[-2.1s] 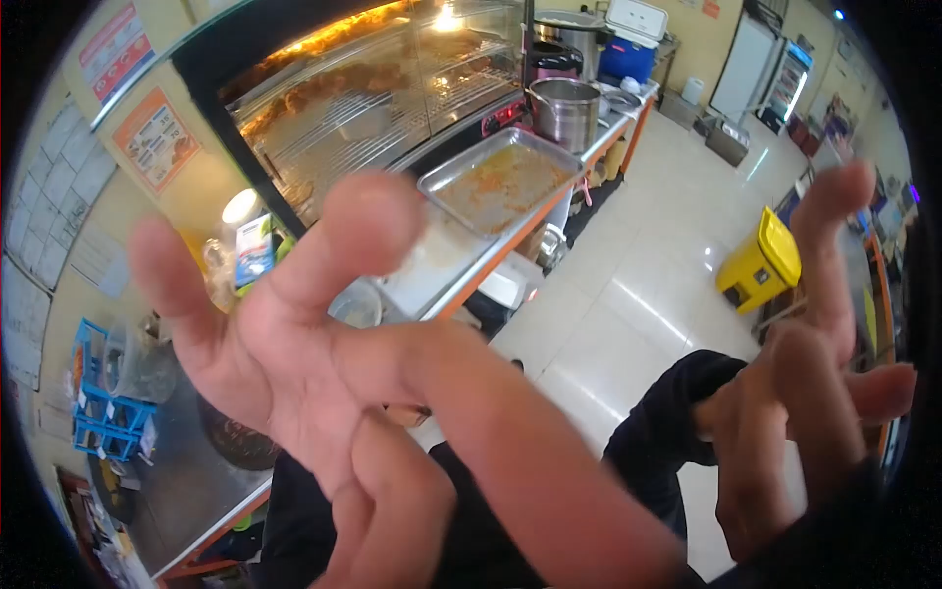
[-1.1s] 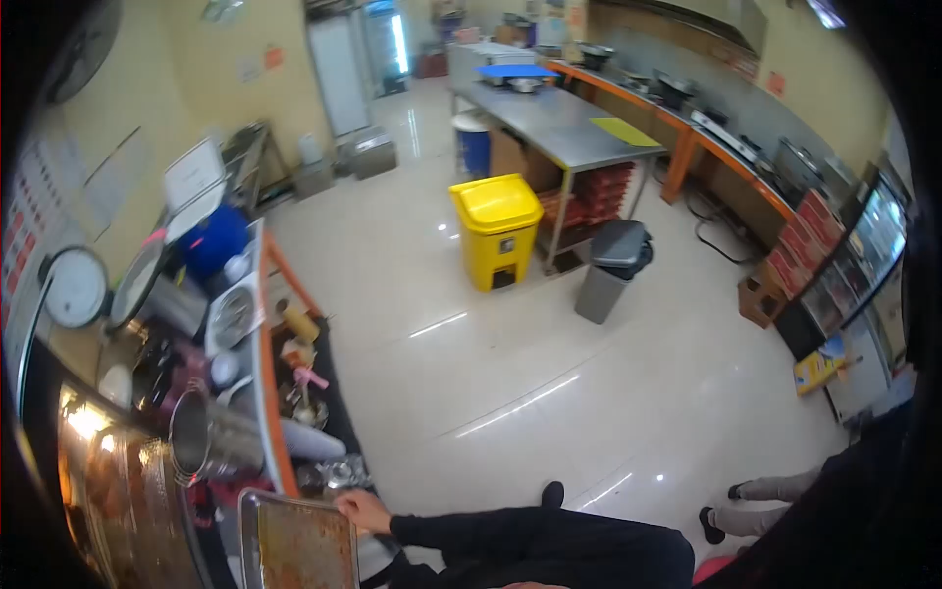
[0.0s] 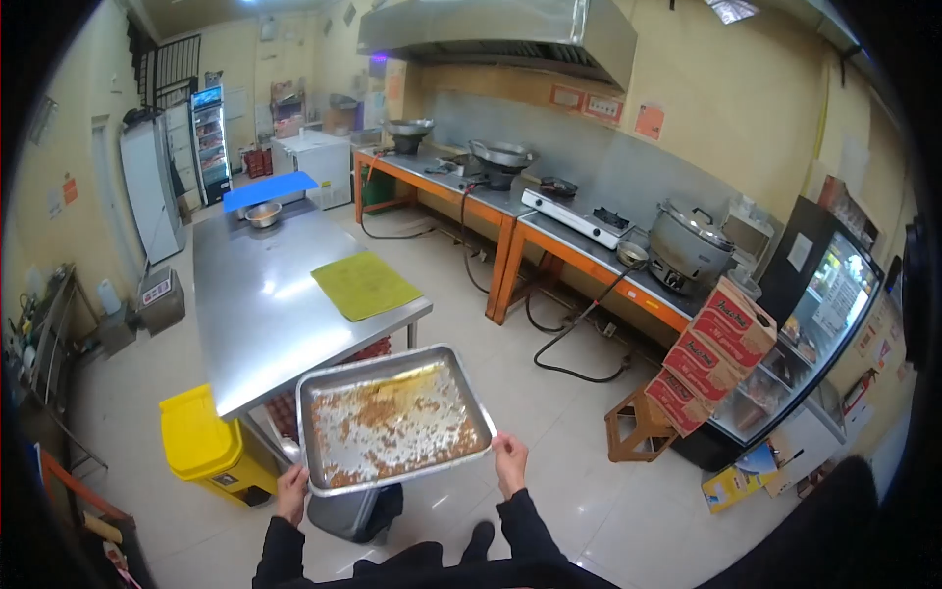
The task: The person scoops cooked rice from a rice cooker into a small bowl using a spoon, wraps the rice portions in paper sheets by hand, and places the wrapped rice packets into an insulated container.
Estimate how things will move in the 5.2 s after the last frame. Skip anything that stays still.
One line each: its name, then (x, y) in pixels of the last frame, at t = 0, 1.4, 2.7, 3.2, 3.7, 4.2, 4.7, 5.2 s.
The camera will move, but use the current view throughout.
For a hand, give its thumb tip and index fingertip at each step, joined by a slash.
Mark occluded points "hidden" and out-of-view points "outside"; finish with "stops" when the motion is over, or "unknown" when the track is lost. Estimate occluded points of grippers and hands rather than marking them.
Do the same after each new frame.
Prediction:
greasy rectangular metal tray: (393, 420) (324, 266) hidden hidden hidden hidden hidden hidden
left hand: (306, 468)/(309, 456) (386, 358)/(359, 358) outside outside unknown
right hand: (494, 438)/(494, 436) (354, 380)/(344, 386) (300, 584)/(299, 573) outside/(205, 587) unknown

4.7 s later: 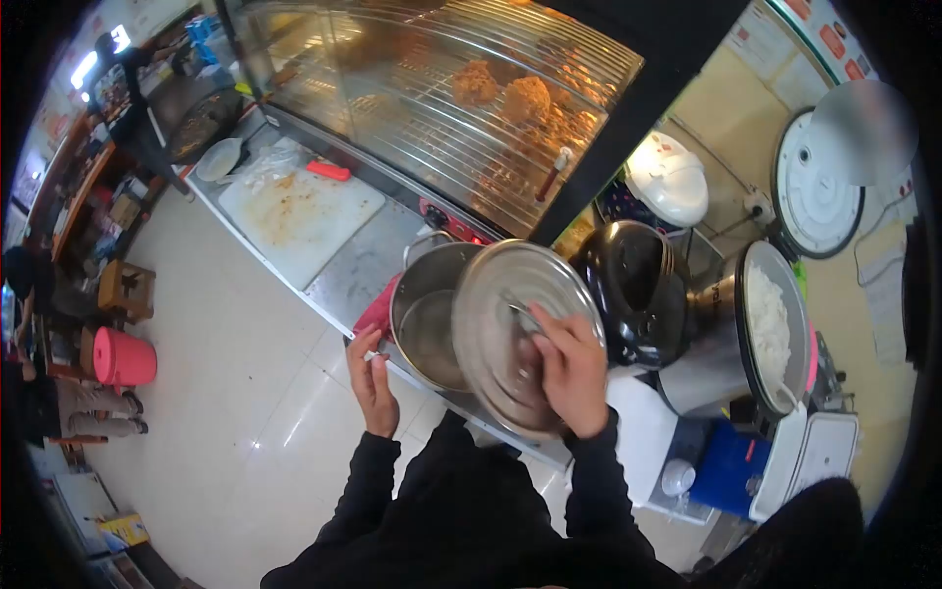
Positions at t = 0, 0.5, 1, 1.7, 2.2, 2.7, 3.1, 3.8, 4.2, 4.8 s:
round steel pot lid: (524, 336) (474, 318) stops
small white bowl with plastic wrap: (677, 477) (677, 477) (677, 477) (677, 477) (677, 484) (686, 485) (668, 430) (659, 377) (724, 288) (759, 290)
white plastic rice paddle: hidden hidden hidden (778, 383) (778, 383) (774, 380) (758, 289) (722, 341) (740, 330) (787, 275)
molded portion of white rice: hidden hidden hidden hidden hidden hidden hidden hidden (760, 336) (779, 302)
left hand: (377, 358)/(381, 338) (396, 358)/(387, 329) (367, 373)/(369, 350) (608, 484)/(612, 478) (668, 501)/(693, 489) (695, 496)/(704, 465) (685, 476)/(684, 404) (687, 427)/(650, 352) (752, 349)/(738, 270) (780, 339)/(772, 274)
right hand: (547, 343)/(535, 310) (484, 323)/(467, 294) (569, 393)/(575, 360) (525, 552)/(526, 550) (680, 525)/(671, 532) (807, 415)/(809, 406) (784, 313)/(783, 301) (756, 361)/(745, 349) (781, 351)/(771, 339) (816, 309)/(815, 289)

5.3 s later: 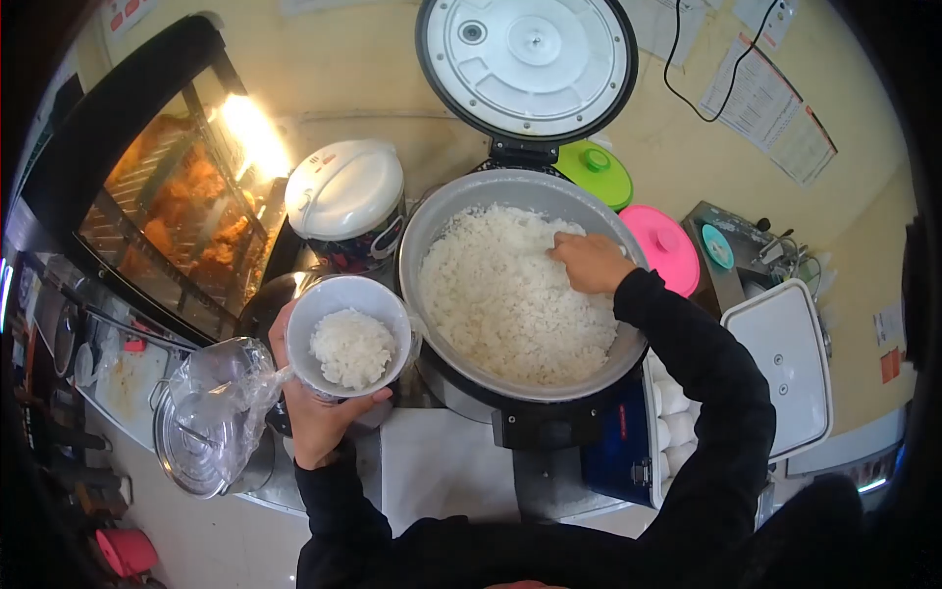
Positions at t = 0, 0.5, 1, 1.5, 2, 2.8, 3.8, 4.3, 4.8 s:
small white bowl with plastic wrap: (349, 336) (357, 340) (523, 294) (533, 312) (476, 314) (368, 326) (539, 370) (499, 348) (506, 373)
white plastic rice paddle: (548, 250) (536, 347) (536, 224) (557, 237) (503, 286) (470, 317) (498, 324) (541, 265) (533, 306)
molded portion of white rice: (352, 348) (357, 345) (504, 288) (504, 285) (454, 287) (350, 321) (506, 308) (480, 311) (484, 324)
left hand: (394, 393)/(304, 305) (394, 388)/(319, 303) (532, 335)/(485, 263) (533, 341)/(474, 259) (485, 344)/(447, 306) (389, 365)/(317, 311) (548, 362)/(457, 287) (502, 367)/(449, 300) (520, 356)/(432, 313)
right hand: (577, 268)/(552, 257) (560, 350)/(537, 342) (594, 281)/(574, 231) (634, 286)/(620, 232) (591, 306)/(563, 298) (509, 325)/(495, 323) (567, 379)/(536, 349) (594, 315)/(570, 293) (595, 352)/(573, 340)

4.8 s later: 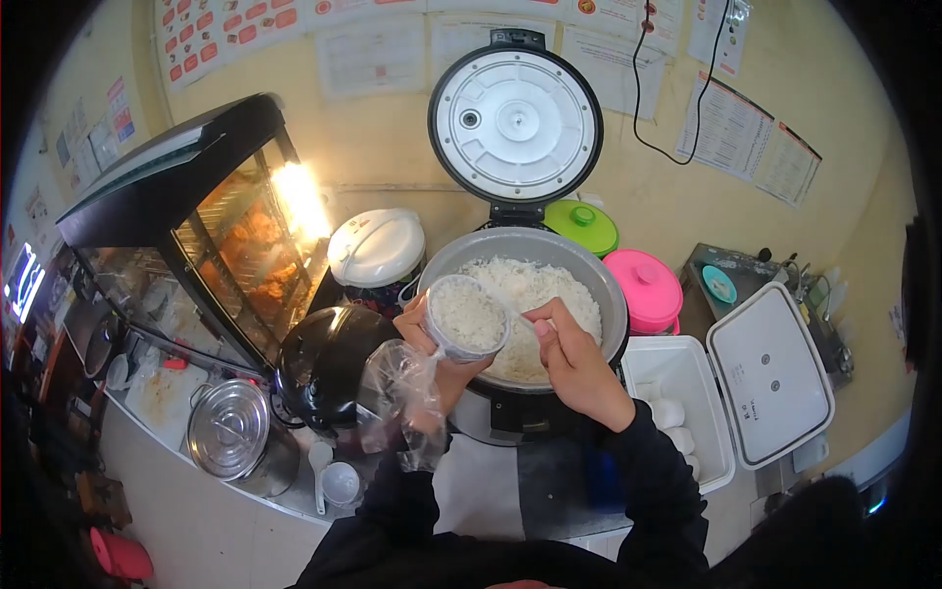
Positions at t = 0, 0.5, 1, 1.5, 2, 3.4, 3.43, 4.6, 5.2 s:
small white bowl with plastic wrap: (468, 317) (420, 331) (349, 346) (374, 333) (410, 325) (527, 478) (524, 479) (548, 494) (552, 500)
white plastic rice paddle: (512, 314) (511, 279) (465, 320) (463, 329) (476, 275) (563, 345) stops
molded portion of white rice: (468, 314) (421, 328) (349, 344) (373, 331) (410, 323) (521, 479) (520, 479) (454, 490) (454, 490)
left hand: (497, 342)/(432, 302) (449, 367)/(415, 337) (379, 373)/(323, 346) (405, 362)/(351, 322) (434, 359)/(380, 323) (444, 540)/(427, 505) (443, 542)/(428, 509) (417, 549)/(422, 529) (428, 538)/(426, 535)
right hand: (541, 322)/(529, 319) (539, 292)/(531, 279) (480, 326)/(472, 317) (481, 333)/(483, 338) (517, 315)/(492, 284) (549, 472)/(508, 466) (537, 473)/(509, 462) (506, 511)/(526, 491) (468, 540)/(467, 534)

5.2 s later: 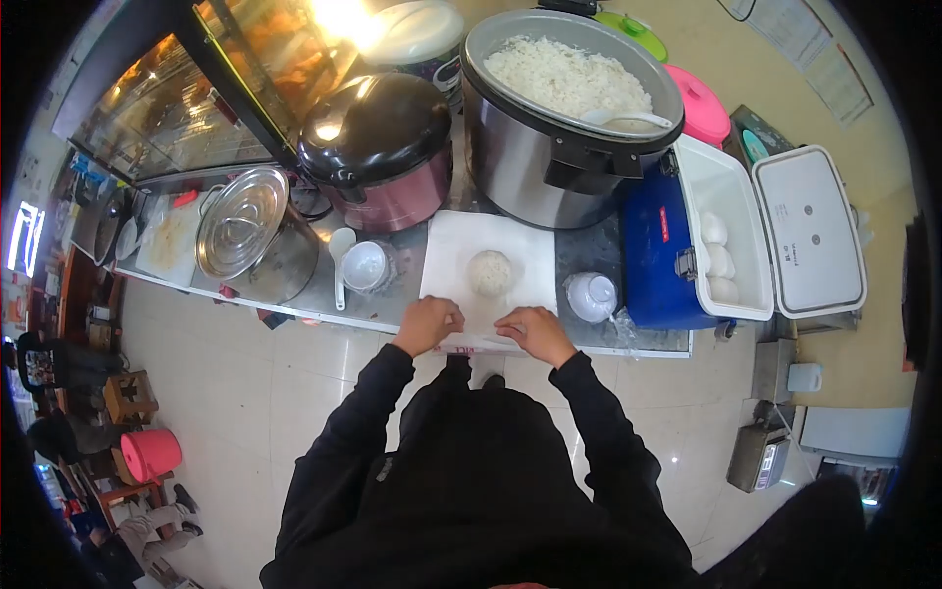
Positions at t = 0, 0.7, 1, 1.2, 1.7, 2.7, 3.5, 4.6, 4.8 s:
white paper rice wrapper: (489, 280) (492, 310) (492, 297) (494, 299) (498, 299) (496, 304) (492, 306) (498, 307) (514, 289)
molded portion of white rice: (490, 272) (494, 307) (495, 287) hidden hidden hidden hidden hidden hidden
left hand: (458, 329)/(456, 326) (432, 349)/(453, 326) (441, 301)/(442, 316) (438, 296)/(439, 314) (475, 254)/(473, 236) (489, 342)/(497, 323) (469, 310)/(468, 299) (510, 319)/(518, 280) (520, 310)/(540, 273)
right hand: (502, 332)/(501, 326) (538, 367)/(524, 353) (560, 306)/(562, 304) (550, 325)/(550, 316) (503, 329)/(490, 309) (515, 329)/(502, 301) (529, 313)/(535, 300) (521, 330)/(520, 305) (524, 312)/(539, 280)

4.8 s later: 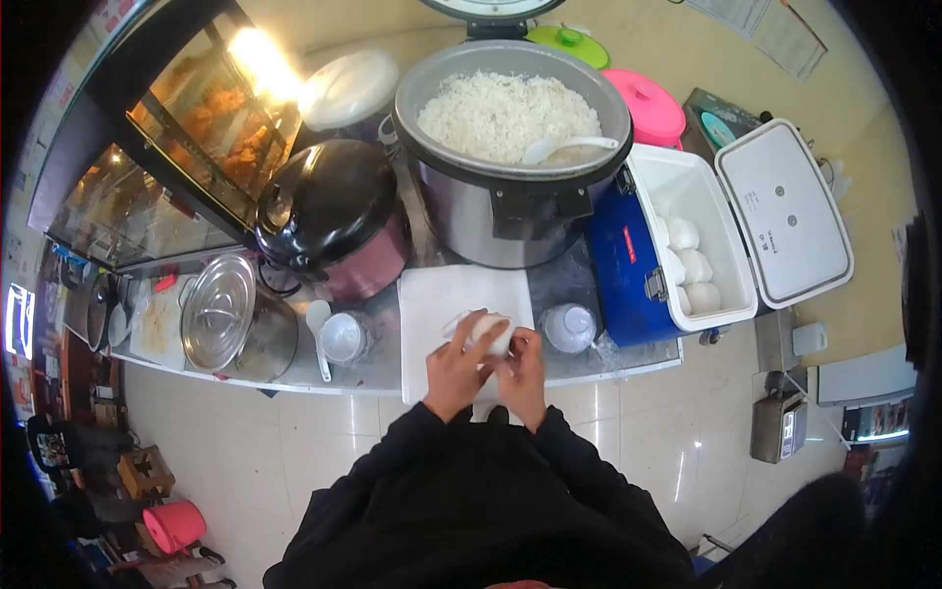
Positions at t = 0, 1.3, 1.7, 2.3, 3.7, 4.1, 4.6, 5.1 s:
small white bowl with plastic wrap: (570, 327) (570, 327) (570, 327) (570, 327) (414, 276) (341, 198) (399, 89) (476, 86)
white plastic rice paddle: (561, 146) (561, 146) (561, 146) (561, 146) (516, 91) (506, 139) (506, 71) (493, 56)
white paper rice wrapper: (490, 334) (676, 188) (660, 203) (665, 216) hidden hidden hidden hidden
left hand: (493, 363)/(505, 327) (681, 261)/(684, 222) (674, 270)/(679, 252) (673, 272)/(675, 257) (408, 331)/(395, 245) (364, 219)/(313, 194) (424, 109)/(369, 58) (497, 105)/(448, 74)
right hand: (499, 361)/(509, 327) (677, 203)/(678, 168) (664, 216)/(667, 187) (658, 208)/(669, 195) (543, 100)/(534, 92) (526, 143)/(518, 145) (541, 71)/(526, 68) (529, 49)/(521, 44)

